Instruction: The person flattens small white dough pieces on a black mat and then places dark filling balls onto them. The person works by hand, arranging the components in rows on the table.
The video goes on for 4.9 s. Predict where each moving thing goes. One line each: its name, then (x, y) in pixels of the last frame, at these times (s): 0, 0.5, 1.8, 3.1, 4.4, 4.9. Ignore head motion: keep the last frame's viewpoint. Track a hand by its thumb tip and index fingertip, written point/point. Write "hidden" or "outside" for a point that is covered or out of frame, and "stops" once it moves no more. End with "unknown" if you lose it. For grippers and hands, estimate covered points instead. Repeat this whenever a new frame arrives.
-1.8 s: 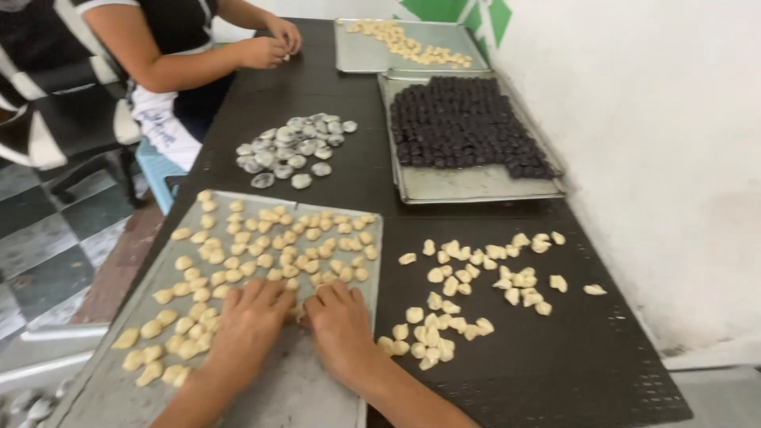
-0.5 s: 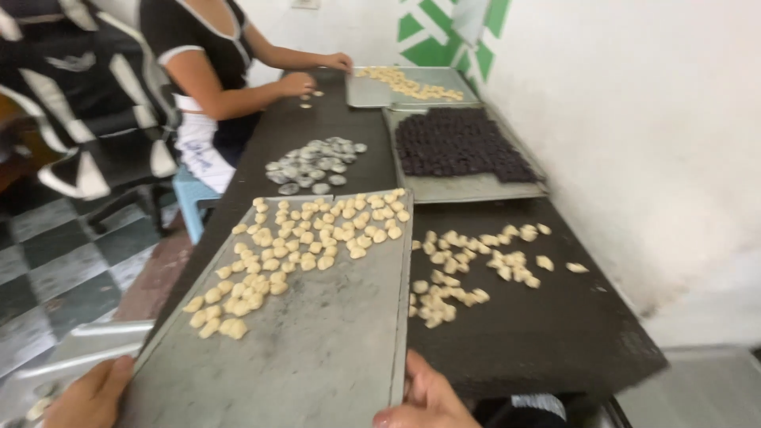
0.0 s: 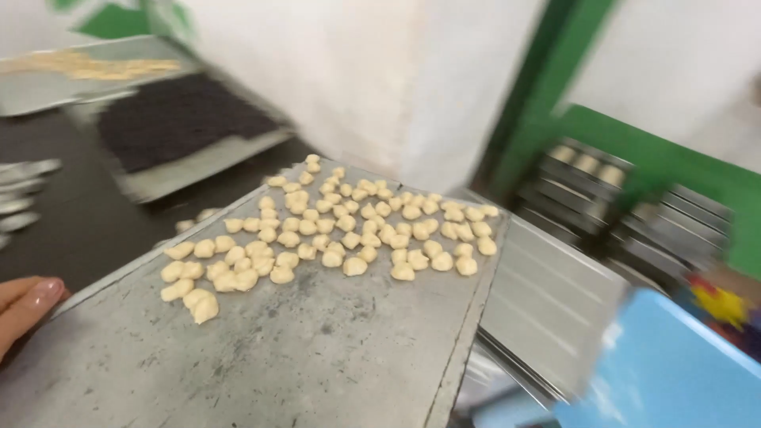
metal tray of dough balls: (285, 309) (556, 300) hidden hidden (415, 206) (415, 206)
metal tray of dark filling balls: (184, 128) (184, 128) (173, 108) stops
left hand: (65, 275)/(83, 292) (424, 240)/(414, 258) (147, 204)/(125, 200) (151, 178)/(160, 169) (249, 227)/(263, 197) (245, 241)/(231, 243)

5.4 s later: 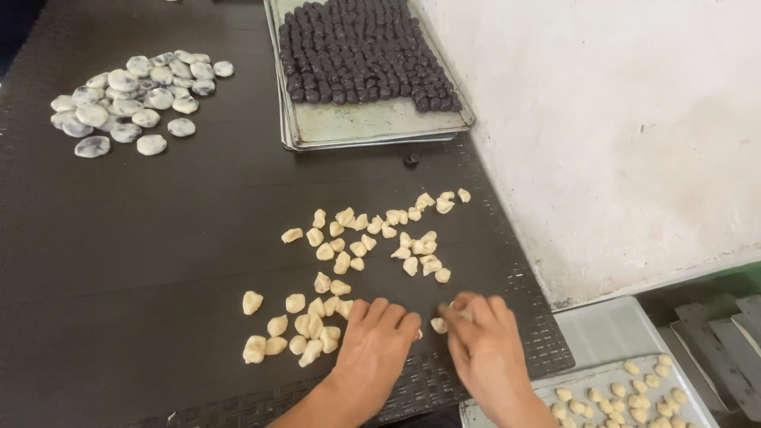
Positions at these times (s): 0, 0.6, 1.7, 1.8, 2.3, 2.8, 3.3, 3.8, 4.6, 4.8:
white dough piece: hidden hidden (342, 359) (342, 359) (354, 358) (386, 342) stops
left hand: (413, 324)/(406, 338) (287, 321)/(299, 317) (331, 347)/(337, 333) (290, 351)/(317, 320) (324, 361)/(334, 360) (307, 342)/(306, 331) (306, 321)/(320, 317) (263, 384)/(270, 358) (243, 381)/(245, 376) (253, 368)/(262, 350)
right hand: (454, 320)/(442, 301) (408, 283)/(395, 266) (387, 298)/(364, 267) (376, 289)/(357, 270) (345, 369)/(362, 354) (441, 313)/(440, 301) (452, 310)/(447, 300) (340, 353)/(345, 346) (274, 387)/(273, 363) (305, 365)/(304, 360)

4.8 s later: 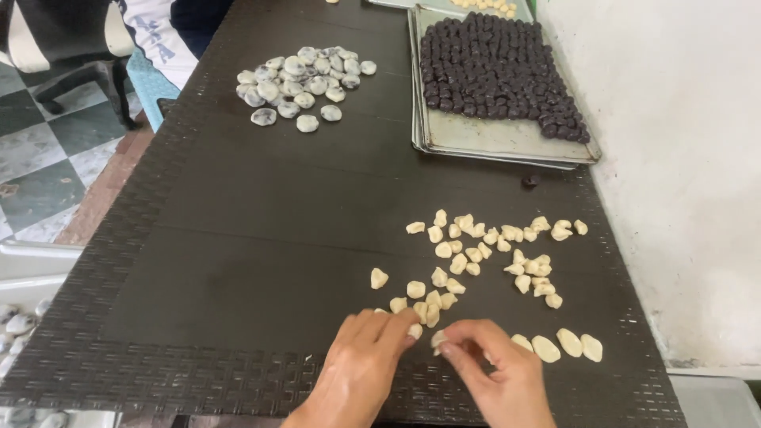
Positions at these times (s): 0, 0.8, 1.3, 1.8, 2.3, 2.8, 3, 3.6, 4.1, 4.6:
white dough piece: hidden (352, 337) (343, 341) (400, 348) stops
left hand: (406, 336)/(418, 323) (341, 338)/(345, 338) (323, 343)/(339, 329) (352, 323)/(364, 324) (338, 313)/(341, 315) (345, 339)/(345, 346) (338, 344)/(344, 328) (291, 332)/(288, 323) (279, 327)/(299, 302) (287, 338)/(295, 310)
right hand: (443, 348)/(442, 343) (416, 289)/(406, 278) (404, 329)/(393, 325) (412, 312)/(389, 290) (372, 304)/(369, 297) (352, 299)/(352, 302) (352, 261)/(336, 242) (325, 278)/(316, 266) (344, 281)/(344, 286) (310, 247)/(294, 232)

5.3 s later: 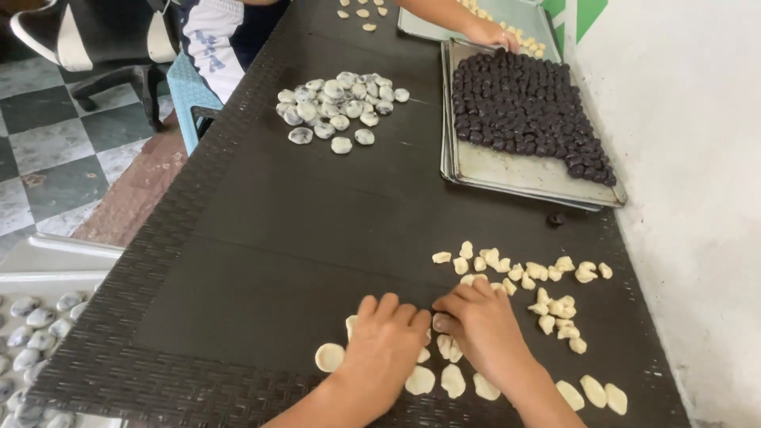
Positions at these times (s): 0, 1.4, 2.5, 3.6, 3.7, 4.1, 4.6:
white dough piece: hidden hidden hidden (514, 343) (541, 352) (555, 360) hidden
left hand: (416, 336)/(412, 329) (405, 340)/(414, 350) (320, 278)/(328, 259) (463, 337)/(461, 326) (463, 336)/(458, 327) (481, 354)/(505, 350) (475, 320)/(487, 312)
right hand: (435, 319)/(436, 313) (438, 323)/(432, 319) (352, 226)/(339, 213) (526, 347)/(523, 345) (548, 357)/(545, 353) (565, 316)/(558, 291) (531, 303)/(522, 289)

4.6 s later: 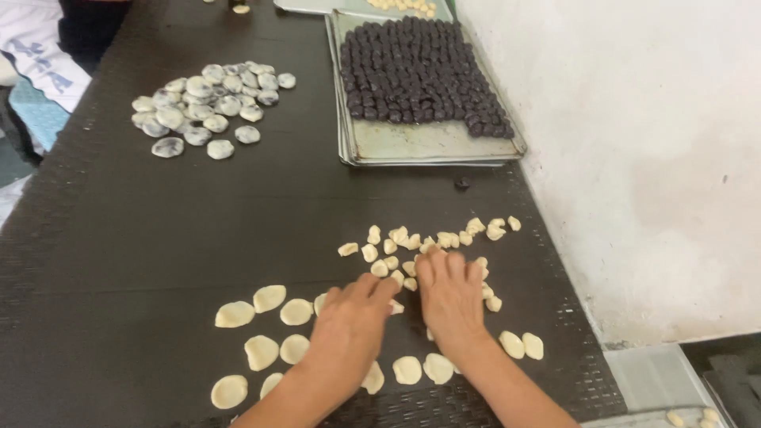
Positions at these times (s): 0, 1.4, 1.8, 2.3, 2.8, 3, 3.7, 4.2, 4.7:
left hand: (382, 307)/(391, 295) (299, 297)/(311, 278) (355, 310)/(367, 289) (310, 303)/(308, 311) (259, 332)/(257, 340) (254, 335)/(254, 342) (360, 286)/(361, 291) (379, 300)/(391, 300) (328, 250)/(343, 244)
right hand: (437, 275)/(426, 262) (381, 279)/(352, 247) (412, 274)/(411, 273) (357, 326)/(356, 323) (321, 281)/(305, 270) (372, 267)/(350, 250) (406, 281)/(403, 282) (426, 284)/(428, 290) (407, 232)/(392, 215)

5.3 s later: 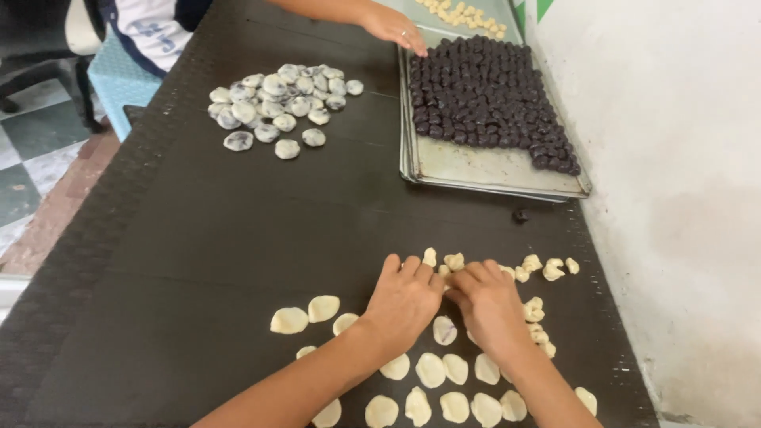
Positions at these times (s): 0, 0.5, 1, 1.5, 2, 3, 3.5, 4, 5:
white dough piece: hidden hidden hidden hidden hidden hidden hidden (416, 254) (440, 218)
left hand: (407, 303)/(423, 296) (343, 303)/(371, 288) (318, 244)/(333, 246) (377, 273)/(391, 264) (287, 276)/(310, 270) (424, 263)/(426, 257) (383, 271)/(408, 265) (367, 235)/(384, 210) (433, 224)/(428, 225)
right hand: (452, 290)/(449, 285) (418, 282)/(414, 267) (379, 237)/(370, 220) (421, 271)/(423, 269) (351, 241)/(350, 235) (442, 271)/(444, 266) (447, 284)/(443, 284) (431, 221)/(424, 205) (456, 248)/(456, 245)

